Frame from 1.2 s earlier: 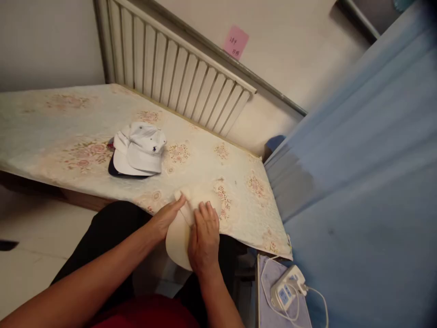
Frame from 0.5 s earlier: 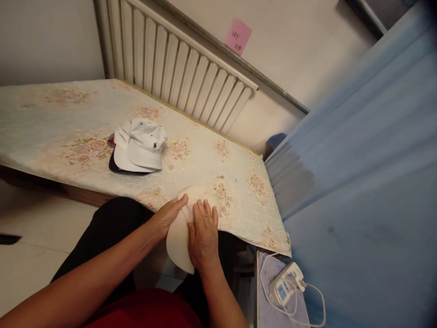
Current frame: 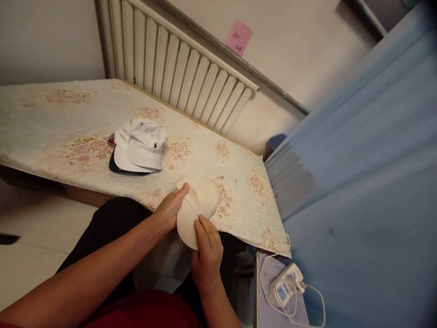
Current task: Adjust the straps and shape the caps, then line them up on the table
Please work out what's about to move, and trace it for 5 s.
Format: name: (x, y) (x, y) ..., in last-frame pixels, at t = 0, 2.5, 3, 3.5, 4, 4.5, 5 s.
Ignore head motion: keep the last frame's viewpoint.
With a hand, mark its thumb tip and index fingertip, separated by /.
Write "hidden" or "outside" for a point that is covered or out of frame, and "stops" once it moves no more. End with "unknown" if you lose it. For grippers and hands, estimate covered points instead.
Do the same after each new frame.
beige baseball cap: (197, 210) (192, 227) stops
left hand: (191, 185)/(198, 188) (187, 204)/(193, 205) unknown
right hand: (196, 242)/(195, 223) (222, 224)/(221, 220) (222, 222)/(220, 219) (222, 222)/(221, 219) (221, 220)/(219, 217) stops

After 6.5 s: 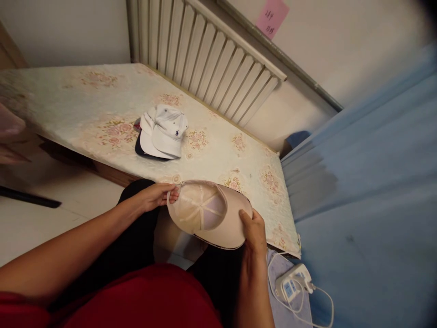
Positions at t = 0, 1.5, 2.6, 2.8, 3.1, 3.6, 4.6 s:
beige baseball cap: (208, 213) (218, 188) (215, 188) (215, 187) (214, 186) stops
left hand: (178, 186)/(178, 191) (210, 190)/(208, 189) (208, 188)/(210, 189) (208, 187)/(210, 189) (208, 190)/(209, 193) (198, 190)/(196, 188) (193, 185)/(193, 185)
right hand: (240, 210)/(238, 207) (240, 184)/(238, 183) (216, 187)/(214, 187) (216, 188)/(215, 190) (212, 185)/(215, 192) (210, 181)/(212, 187) (214, 184)/(212, 187)

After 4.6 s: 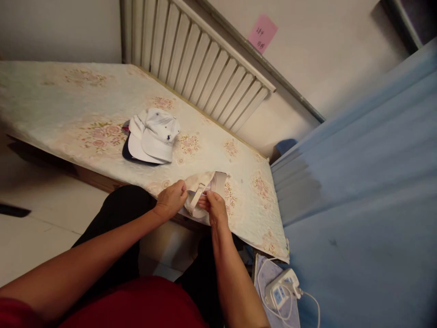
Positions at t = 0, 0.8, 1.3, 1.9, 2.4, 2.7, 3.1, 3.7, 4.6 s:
beige baseball cap: (203, 192) (204, 192) (206, 189) (208, 191) (207, 195) (211, 194) (216, 190) (209, 188) (205, 204)
left hand: (184, 192)/(184, 192) (182, 189)/(181, 190) (178, 189)/(172, 190) (177, 184)/(171, 183) (176, 184)/(172, 185) (187, 185)/(185, 188) (188, 167)/(202, 173) (194, 186)/(201, 180) (186, 179)/(198, 175)
right hand: (206, 191)/(204, 194) (224, 198)/(224, 198) (233, 196)/(235, 192) (239, 197)/(238, 192) (239, 201)/(237, 197) (241, 199)/(240, 196) (235, 209)/(232, 203) (227, 217)/(229, 212) (218, 231)/(217, 218)

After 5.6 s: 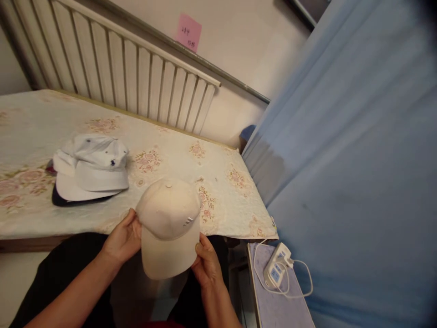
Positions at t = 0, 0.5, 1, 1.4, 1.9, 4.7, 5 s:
beige baseball cap: (169, 224) (196, 199) (216, 173) (220, 167) (225, 169) (225, 180) (225, 180)
left hand: (138, 209)/(154, 202) (163, 206)/(160, 209) (163, 207)/(162, 205) (163, 208)/(161, 205) (162, 208)/(160, 204) (157, 212)/(162, 210) (143, 205)/(145, 205)
right hand: (196, 244)/(193, 229) (214, 220)/(212, 210) (224, 190)/(225, 186) (226, 182)/(228, 178) (232, 182)/(234, 179) unknown

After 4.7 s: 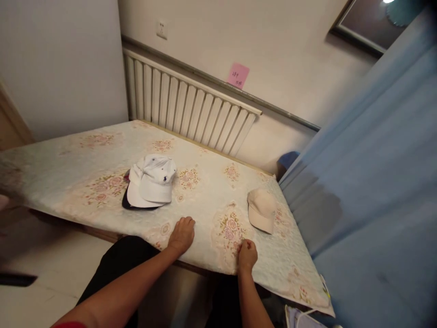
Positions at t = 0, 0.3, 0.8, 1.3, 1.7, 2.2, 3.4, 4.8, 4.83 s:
white cap with small dark pony logo: (158, 179) (158, 179) (157, 178) (159, 174) (172, 168) (196, 197) (221, 239) (209, 237) (209, 237)
left hand: (191, 229)/(196, 229) (182, 220)/(183, 221) (158, 200)/(157, 200) (156, 188)/(157, 189) (169, 185)/(163, 184) (189, 212)/(185, 210) (208, 274)/(209, 278) (203, 262)/(205, 264) (201, 261)/(204, 264)

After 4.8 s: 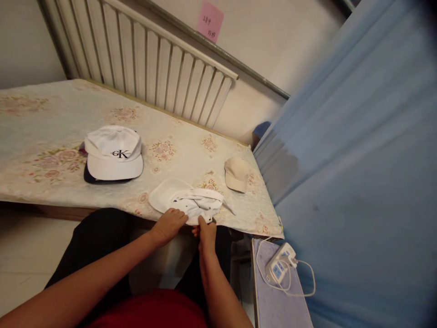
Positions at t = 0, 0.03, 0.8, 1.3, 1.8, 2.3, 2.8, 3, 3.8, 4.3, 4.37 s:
white cap with small dark pony logo: (187, 201) (187, 202) (187, 200) (186, 203) (186, 205) (184, 205) (181, 204) (181, 204) (175, 206) stops
left hand: (182, 221)/(185, 223) (181, 221)/(184, 223) (191, 222)/(196, 218) (189, 212)/(187, 218) (188, 213)/(182, 219) (188, 216)/(181, 221) (186, 216)/(187, 217) (190, 214)/(190, 216) (172, 213)/(173, 216) (162, 208)/(163, 207) (162, 208)/(164, 205)
right hand: (200, 216)/(198, 217) (202, 216)/(201, 215) (201, 214)/(201, 216) (202, 218)/(201, 219) (226, 212)/(226, 211) (219, 209)/(217, 208) (212, 208)/(209, 205) (201, 210)/(197, 208) (189, 219)/(185, 215) (191, 221)/(185, 216) (192, 221)/(186, 217)

